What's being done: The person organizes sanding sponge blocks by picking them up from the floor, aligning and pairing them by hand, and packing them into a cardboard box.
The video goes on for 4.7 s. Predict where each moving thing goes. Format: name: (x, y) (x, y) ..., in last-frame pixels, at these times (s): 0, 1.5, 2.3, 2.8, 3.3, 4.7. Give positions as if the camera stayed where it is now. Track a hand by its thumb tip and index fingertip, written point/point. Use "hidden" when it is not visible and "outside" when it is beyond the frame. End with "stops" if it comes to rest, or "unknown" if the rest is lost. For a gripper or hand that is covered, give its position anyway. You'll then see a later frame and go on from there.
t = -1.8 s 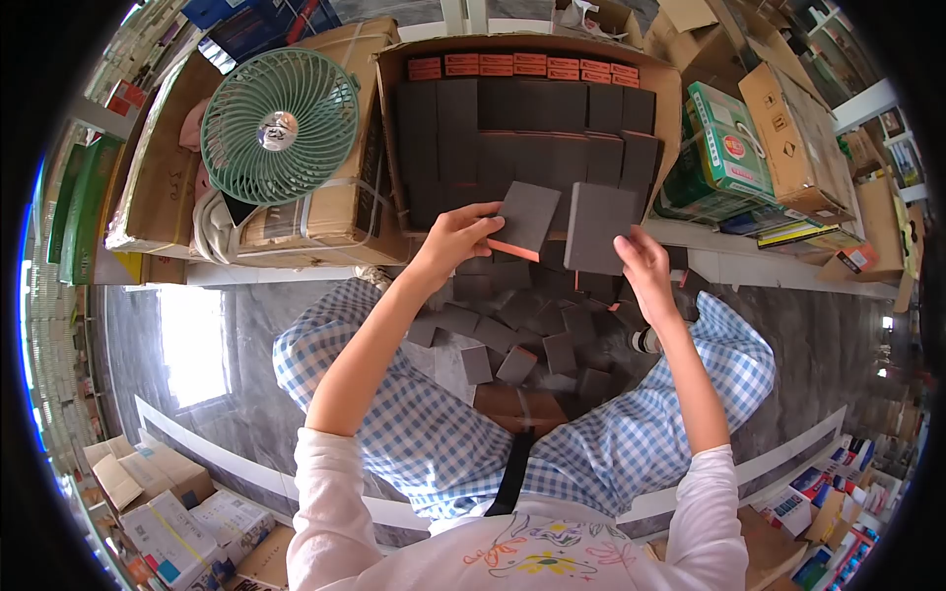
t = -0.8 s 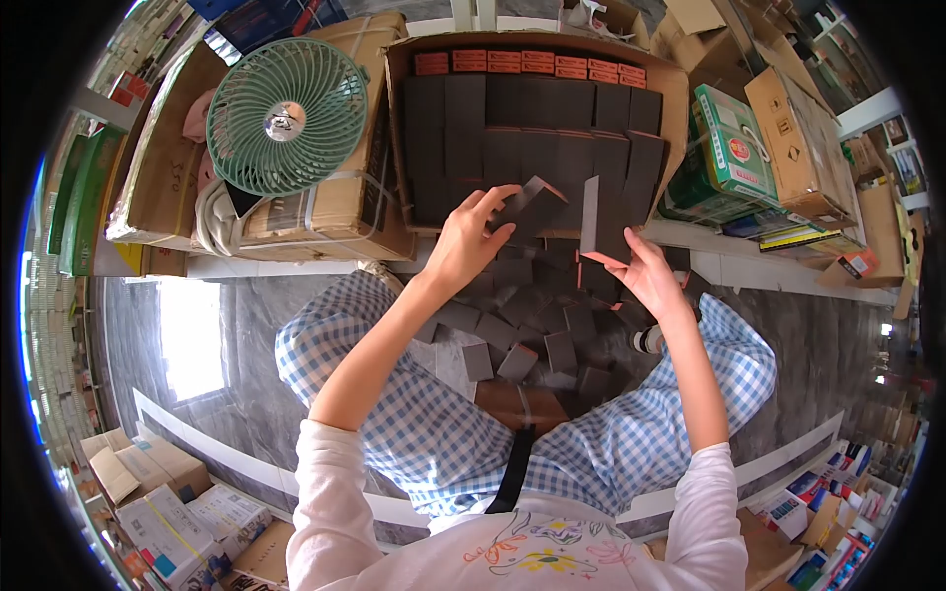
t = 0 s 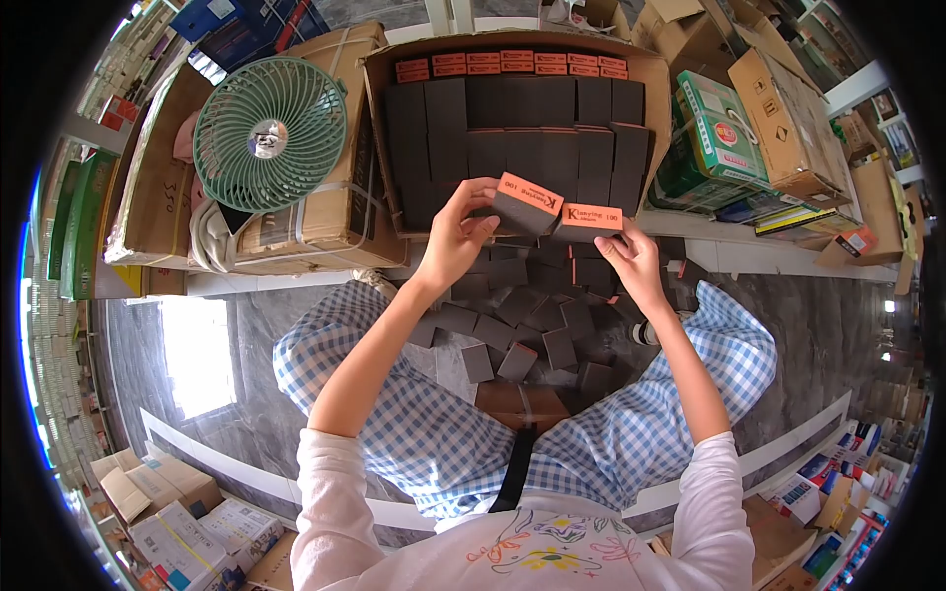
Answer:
black sanding sponge with orange ends: (525, 205) (529, 221) (548, 258) stops
black sanding sponge with orange ends: (588, 223) (552, 239) (575, 258) (575, 273) stops
left hand: (498, 221)/(498, 187) (530, 261)/(510, 214) (553, 295)/(563, 220) (553, 309)/(571, 239) (557, 308)/(570, 233) (563, 311)/(573, 231)
right hand: (598, 241)/(601, 215) (569, 267)/(593, 209) (544, 298)/(584, 226) (545, 310)/(579, 234) (551, 303)/(580, 233) (552, 298)/(583, 231)

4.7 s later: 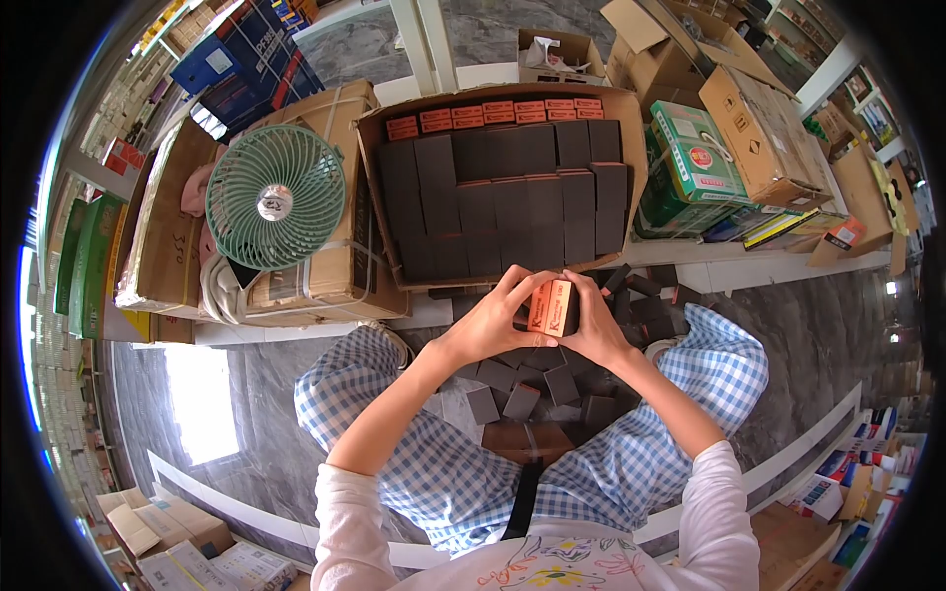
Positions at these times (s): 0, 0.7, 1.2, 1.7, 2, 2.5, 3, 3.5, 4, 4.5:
black sanding sponge with orange ends: (537, 306) (557, 300) (545, 316) (524, 276) (544, 287) (539, 300) (533, 299) (537, 305) (486, 158) (472, 157)
black sanding sponge with orange ends: (562, 307) (578, 309) (564, 317) (534, 240) (553, 265) (544, 284) (540, 285) (543, 287) (487, 139) hidden
left hand: (553, 347)/(556, 274) (519, 274)/(534, 277) (537, 296)/(568, 306) (516, 286)/(495, 228) (532, 309)/(523, 241) (557, 319)/(538, 258) (550, 316)/(535, 262) (521, 323)/(535, 273) (486, 171)/(482, 132) (475, 151)/(464, 123)
right hand: (545, 336)/(566, 272) (565, 320)/(584, 269) (553, 342)/(567, 289) (556, 324)/(588, 245) (551, 319)/(572, 264) (554, 324)/(561, 278) (551, 326)/(559, 279) (554, 326)/(555, 274) (570, 312)/(571, 257) (580, 304)/(581, 255)

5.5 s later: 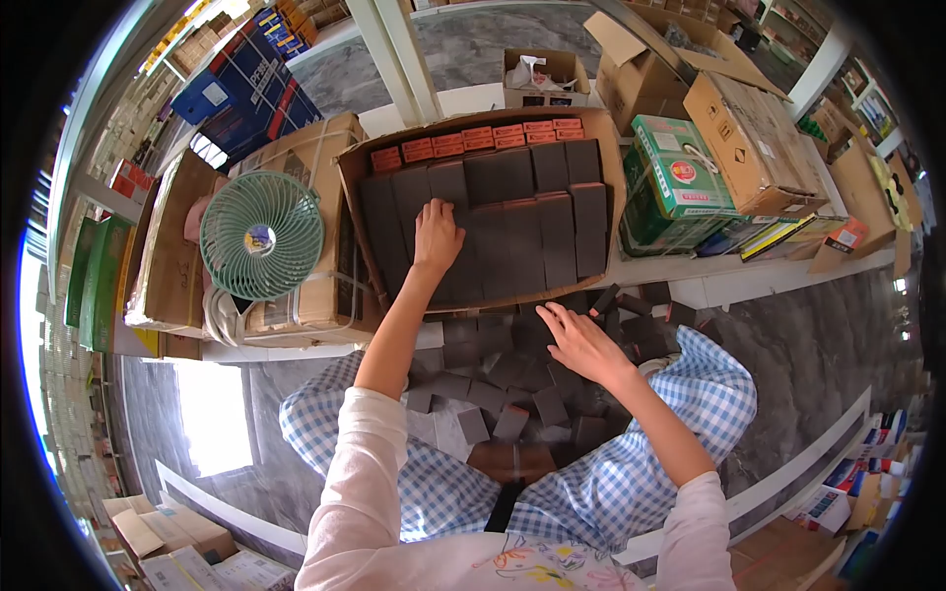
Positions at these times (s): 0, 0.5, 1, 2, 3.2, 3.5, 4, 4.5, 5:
black sanding sponge with orange ends: (510, 423) (510, 423) (510, 423) (511, 420) (522, 426) (514, 412) (455, 304) (477, 292) (494, 290)
black sanding sponge with orange ends: hidden hidden hidden (560, 370) (534, 383) (527, 379) (532, 302) (539, 298) (536, 294)
left hand: (454, 226)/(451, 207) (508, 340)/(499, 332) (507, 407)/(519, 399) (512, 422)/(516, 409) (510, 424)/(515, 415) (504, 418)/(509, 404) (455, 321)/(453, 297) (444, 290)/(449, 281) (467, 299)/(474, 289)
right hand: (554, 347)/(546, 308) (555, 363)/(548, 333) (545, 400)/(560, 377) (550, 392)/(576, 366) (518, 396)/(529, 387) (519, 396)/(534, 384) (547, 319)/(561, 309) (562, 326)/(548, 310) (545, 327)/(544, 303)

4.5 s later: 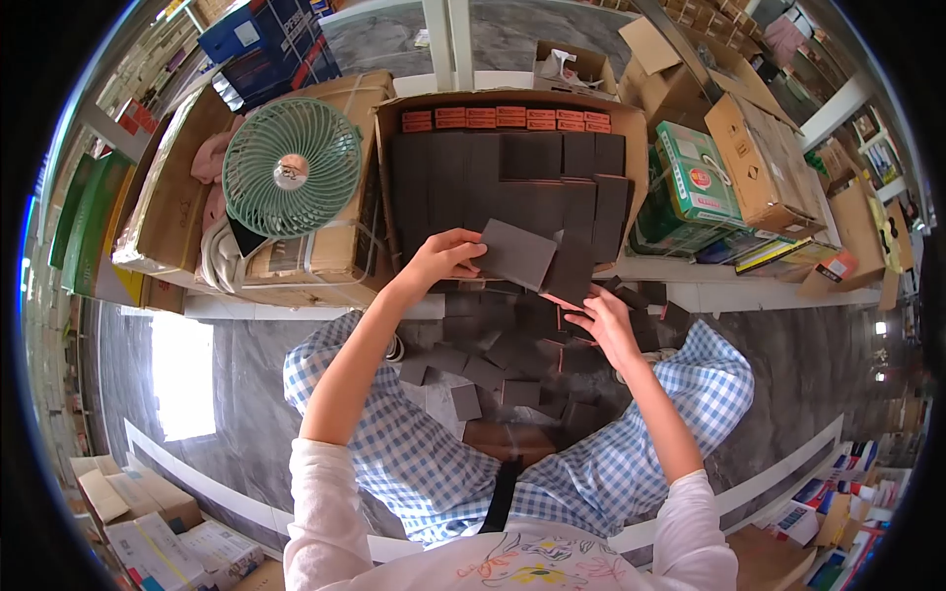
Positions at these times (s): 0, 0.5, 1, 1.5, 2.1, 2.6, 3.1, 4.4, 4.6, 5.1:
black sanding sponge with orange ends: (516, 254) (532, 255) (539, 271) (547, 285) (518, 302) (521, 299) (522, 248) (520, 282) (509, 293) (517, 285)
black sanding sponge with orange ends: (569, 270) (568, 265) (571, 287) (559, 303) (576, 294) (568, 299) (572, 284) (547, 311) (563, 293) (557, 296)
left hand: (482, 248)/(484, 242) (501, 261)/(508, 253) (512, 248)/(536, 272) (535, 285)/(532, 286) (520, 309)/(503, 283) (530, 307)/(516, 301) (486, 219)/(515, 248) (509, 269)/(513, 250) stops
right hand: (591, 299)/(576, 283) (575, 297)/(575, 275) (564, 309)/(570, 286) (541, 323)/(564, 283) (558, 302)/(584, 267) (556, 301)/(569, 279) (548, 303)/(581, 249) (533, 341)/(565, 259) (547, 320)/(594, 247) (542, 324)/(575, 252)

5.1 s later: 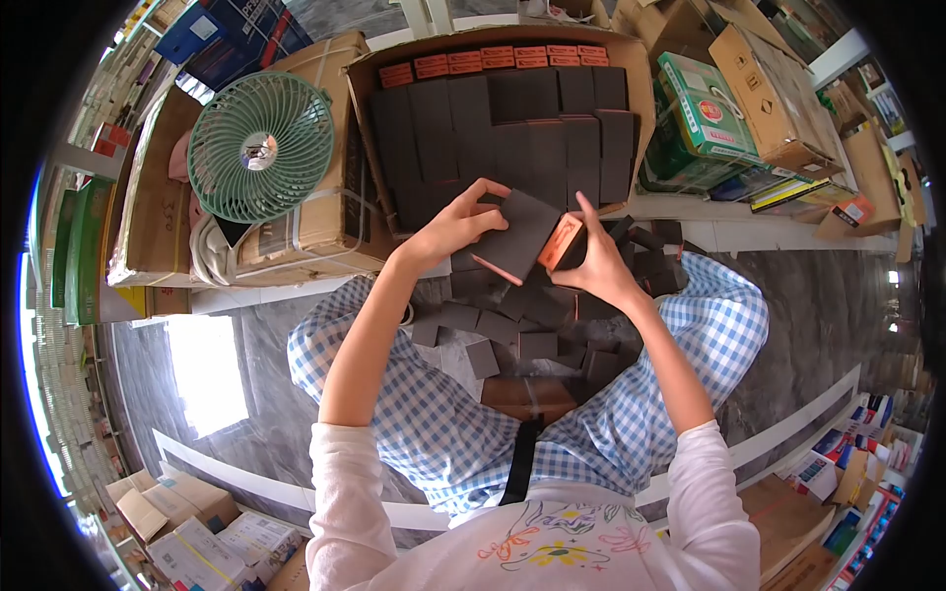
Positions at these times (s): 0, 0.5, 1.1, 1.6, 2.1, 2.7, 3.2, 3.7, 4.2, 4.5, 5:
black sanding sponge with orange ends: (516, 236) (496, 202) (512, 213) (539, 220) (520, 243) (519, 246) (521, 245) (526, 240) (529, 228) (559, 201) (565, 209)
black sanding sponge with orange ends: (563, 244) (579, 232) (558, 247) (552, 256) (551, 244) (543, 252) (544, 251) (546, 251) (559, 232) (565, 229) (577, 225)
left hand: (504, 222)/(511, 198) (472, 183)/(481, 177) (492, 199)/(486, 192) (519, 207)/(525, 205) (523, 205)/(532, 216) (522, 208)/(530, 222) (521, 207)/(530, 219) (542, 232)/(519, 234) (529, 223)/(521, 228) (526, 210)/(531, 217) (534, 217)/(528, 187)
right hand: (550, 276)/(580, 194) (554, 259)/(583, 190) (548, 272)/(577, 189) (546, 286)/(563, 205) (551, 271)/(561, 208) (545, 279)/(549, 219) (547, 277)/(549, 218) (549, 277)/(553, 219) (545, 251)/(593, 192) (586, 213)/(582, 198) (580, 222)/(587, 198)

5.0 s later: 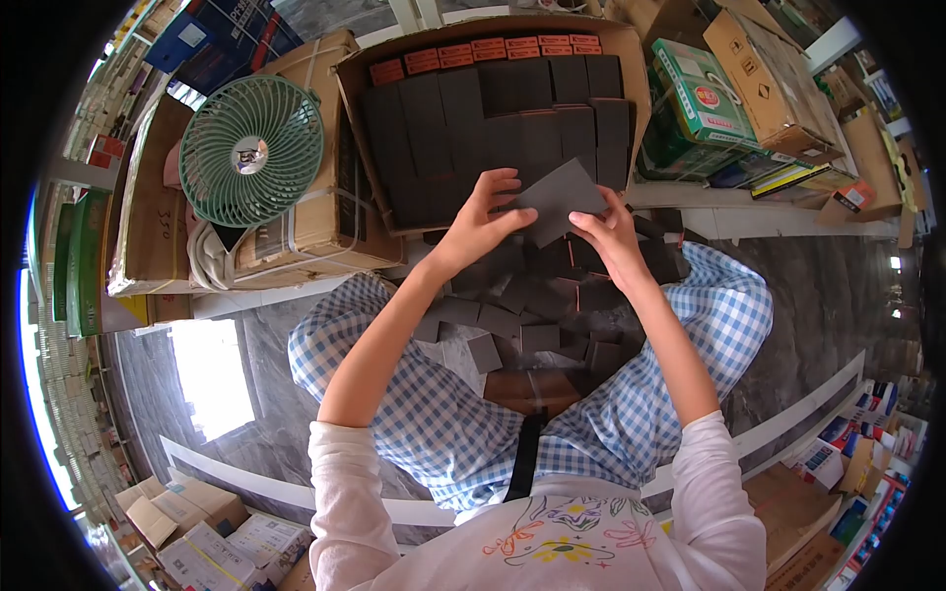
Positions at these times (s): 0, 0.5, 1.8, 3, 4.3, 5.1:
black sanding sponge with orange ends: (559, 201) (556, 197) (530, 203) (529, 199) (502, 156) (543, 188)
black sanding sponge with orange ends: (572, 216) (584, 211) (572, 208) (599, 193) (580, 202) (560, 230)
left hand: (528, 210)/(521, 179) (520, 211)/(533, 206) (519, 222)/(508, 196) (502, 214)/(495, 196) (466, 166)/(464, 172) (514, 199)/(513, 191)
right hand: (574, 214)/(582, 188) (596, 196)/(572, 190) (576, 220)/(591, 195) (601, 193)/(612, 189) (601, 189)/(584, 191) (587, 191)/(565, 200)

